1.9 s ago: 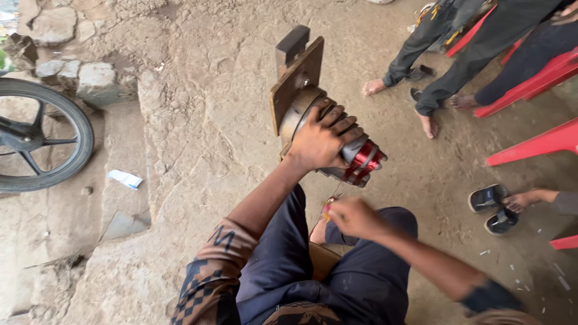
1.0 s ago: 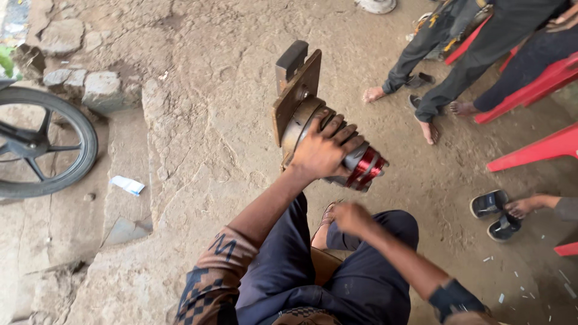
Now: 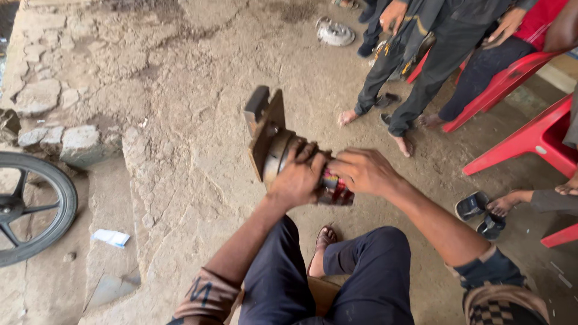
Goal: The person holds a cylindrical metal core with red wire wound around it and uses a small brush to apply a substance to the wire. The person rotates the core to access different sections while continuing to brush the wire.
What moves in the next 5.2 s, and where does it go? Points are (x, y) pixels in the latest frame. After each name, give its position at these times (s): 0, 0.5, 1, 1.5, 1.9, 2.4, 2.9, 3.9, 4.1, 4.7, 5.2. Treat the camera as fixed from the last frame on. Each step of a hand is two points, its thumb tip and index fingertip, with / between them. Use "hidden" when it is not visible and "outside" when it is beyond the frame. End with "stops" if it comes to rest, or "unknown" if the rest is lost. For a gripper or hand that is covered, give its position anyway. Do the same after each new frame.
stepped metal core with red wire and base plate: (301, 167) (296, 166) (302, 161) (311, 163) (315, 168) (315, 171) (313, 173) (313, 178) (314, 179) (310, 169) (308, 174)
small pink and yellow tool: (331, 181) (319, 202) (311, 218) hidden hidden hidden hidden (309, 251) (361, 151) (334, 198) (311, 240)
left hand: (319, 190)/(325, 152) (307, 192)/(314, 156) (311, 182)/(318, 149) (319, 192)/(331, 159) (324, 199)/(334, 165) (326, 195)/(336, 165) (323, 199)/(332, 167) (324, 203)/(335, 171) (323, 209)/(332, 175) (322, 201)/(329, 169) (319, 201)/(326, 172)
right hand: (337, 171)/(332, 165) (329, 197)/(323, 186) (309, 219)/(316, 222) (324, 201)/(329, 199) (347, 166)/(347, 165) (332, 194)/(329, 191) (319, 221)/(317, 216) (323, 240)/(320, 236) (363, 168)/(362, 165) (326, 216)/(318, 212) (322, 235)/(315, 225)

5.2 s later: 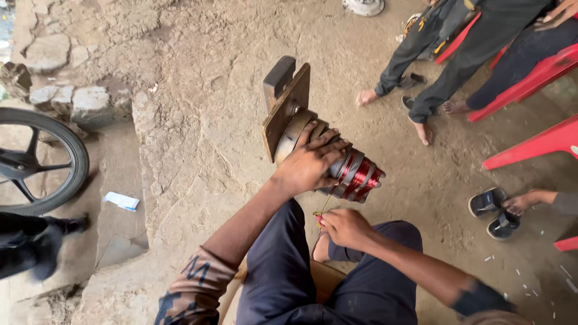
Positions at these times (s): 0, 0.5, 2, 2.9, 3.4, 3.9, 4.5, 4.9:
small pink and yellow tool: (321, 220) (333, 206) (369, 131) (373, 119) (372, 137) (352, 170) (325, 212) (321, 214)
right hand: (332, 216)/(325, 206) (349, 203)/(343, 201) (369, 156)/(368, 152) (379, 148)/(376, 140) (366, 155)/(367, 153) (354, 173)/(352, 172) (341, 220)/(334, 214) (334, 224)/(333, 221)

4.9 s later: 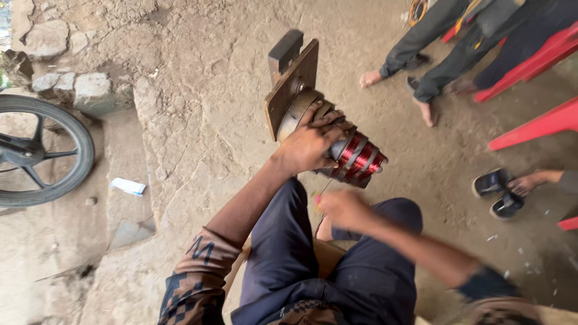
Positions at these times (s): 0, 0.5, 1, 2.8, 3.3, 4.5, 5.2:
small pink and yellow tool: (319, 202) (325, 196) (349, 155) (356, 151) (367, 124) hidden (371, 126)
right hand: (332, 212)/(332, 209) (340, 202)/(336, 201) (361, 168)/(357, 163) (375, 158)/(369, 158) (383, 142)/(375, 135) (338, 182)/(339, 179) (386, 136)/(384, 126)

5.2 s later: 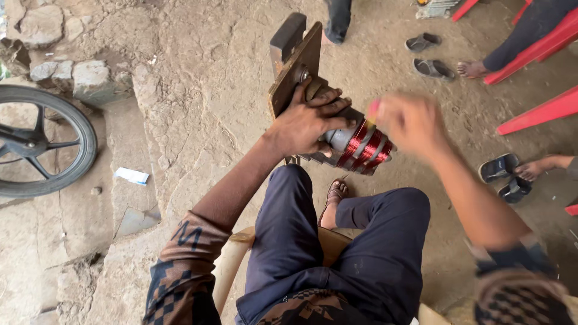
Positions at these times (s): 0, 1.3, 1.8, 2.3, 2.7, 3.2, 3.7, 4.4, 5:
stepped metal core with red wire and base plate: (330, 125) (336, 113) (341, 119) (344, 120) (349, 130) (346, 118) (343, 115) (340, 106) (333, 118)
small pink and yellow tool: (373, 112) (363, 163) (373, 170) (378, 134) (383, 142) hidden hidden (323, 197) (327, 191)
left hand: (324, 156)/(351, 126) (340, 138)/(360, 104) (355, 162)/(357, 99) (358, 167)/(369, 113) (348, 168)/(373, 126) (345, 160)/(373, 121) (348, 156)/(368, 108) (353, 142)/(364, 87) (337, 149)/(357, 100)
right hand: (389, 122)/(387, 111) (367, 160)/(366, 159) (380, 167)/(382, 165) (384, 146)/(385, 140) (391, 148)/(384, 136) (382, 147)/(378, 136) (336, 156)/(343, 140) (331, 200)/(333, 202) (333, 197)/(337, 196)

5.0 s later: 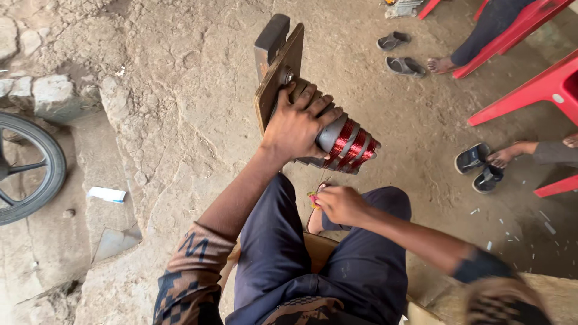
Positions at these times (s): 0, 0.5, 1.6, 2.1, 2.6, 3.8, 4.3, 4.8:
stepped metal core with red wire and base plate: (316, 127) (316, 130) (318, 137) (317, 125) (318, 123) (326, 134) (332, 135) (334, 138)
small pink and yellow tool: (314, 200) (309, 199) (321, 183) (354, 123) (335, 109) (349, 101) (350, 105) (362, 100)
left hand: (322, 158)/(339, 108) (324, 159)/(338, 111) (316, 162)/(330, 107) (328, 161)/(327, 95) (332, 147)/(321, 94) (316, 160)/(330, 119) (317, 162)/(336, 118) (319, 161)/(339, 121)
right hand: (321, 205)/(325, 204) (314, 200)/(315, 200) (322, 177)/(322, 175) (360, 124)/(358, 122) (354, 108)/(350, 107) (362, 103)/(365, 96) (365, 101)/(362, 100) (368, 103)/(367, 99)

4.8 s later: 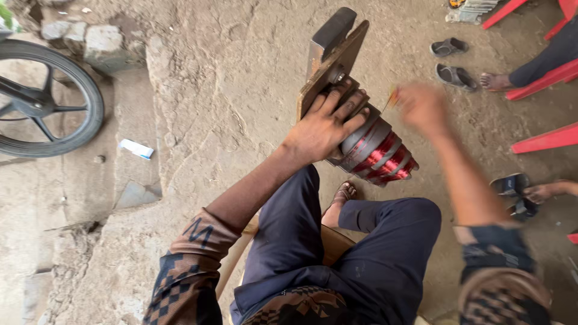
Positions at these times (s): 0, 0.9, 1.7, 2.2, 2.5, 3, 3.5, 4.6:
stepped metal core with red wire and base plate: (357, 130) (352, 128) (349, 120) (350, 124) (351, 118) (350, 109) (346, 116) (346, 126)
small pink and yellow tool: (394, 97) (395, 92) (328, 187) (345, 187) (336, 180) (322, 170) (383, 69) (379, 93)
left hand: (337, 151)/(365, 114) (333, 151)/(360, 110) (334, 144)/(357, 100) (333, 147)/(357, 101) (333, 147)/(359, 102) (344, 135)/(361, 80) (337, 138)/(356, 88) (334, 147)/(358, 97)
right hand: (400, 101)/(399, 97) (412, 99)/(403, 93) (344, 186)/(339, 183) (346, 183)/(350, 184) (338, 147)/(341, 150) (327, 176)/(325, 173) (398, 66)/(389, 69) (384, 103)/(377, 98)

